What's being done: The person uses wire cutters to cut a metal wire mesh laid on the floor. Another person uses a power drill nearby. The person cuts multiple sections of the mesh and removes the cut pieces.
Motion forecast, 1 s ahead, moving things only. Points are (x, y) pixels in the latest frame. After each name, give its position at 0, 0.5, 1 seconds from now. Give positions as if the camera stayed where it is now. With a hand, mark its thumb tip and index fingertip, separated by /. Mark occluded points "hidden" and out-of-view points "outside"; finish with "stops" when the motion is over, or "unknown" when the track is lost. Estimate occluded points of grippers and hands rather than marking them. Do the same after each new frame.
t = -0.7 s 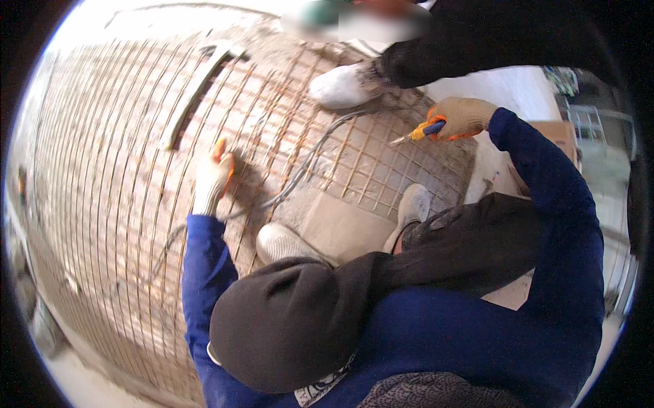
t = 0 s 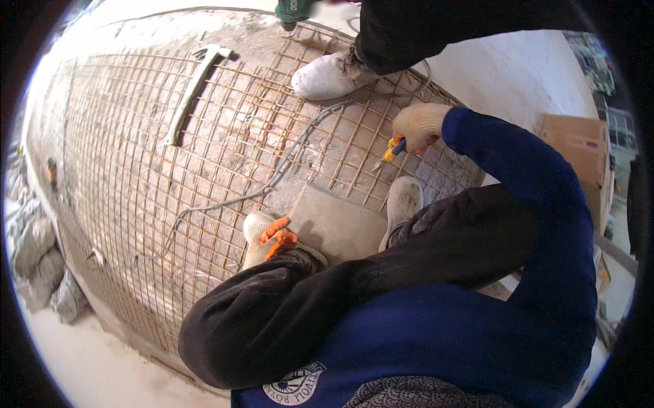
yellow and blue wire cutters: (390, 153) (365, 151) (372, 141)
left hand: (277, 231)/(283, 219) (294, 279)/(309, 256) (265, 242)/(257, 234)
right hand: (419, 154)/(413, 148) (386, 143)/(384, 142) (393, 135)/(397, 132)

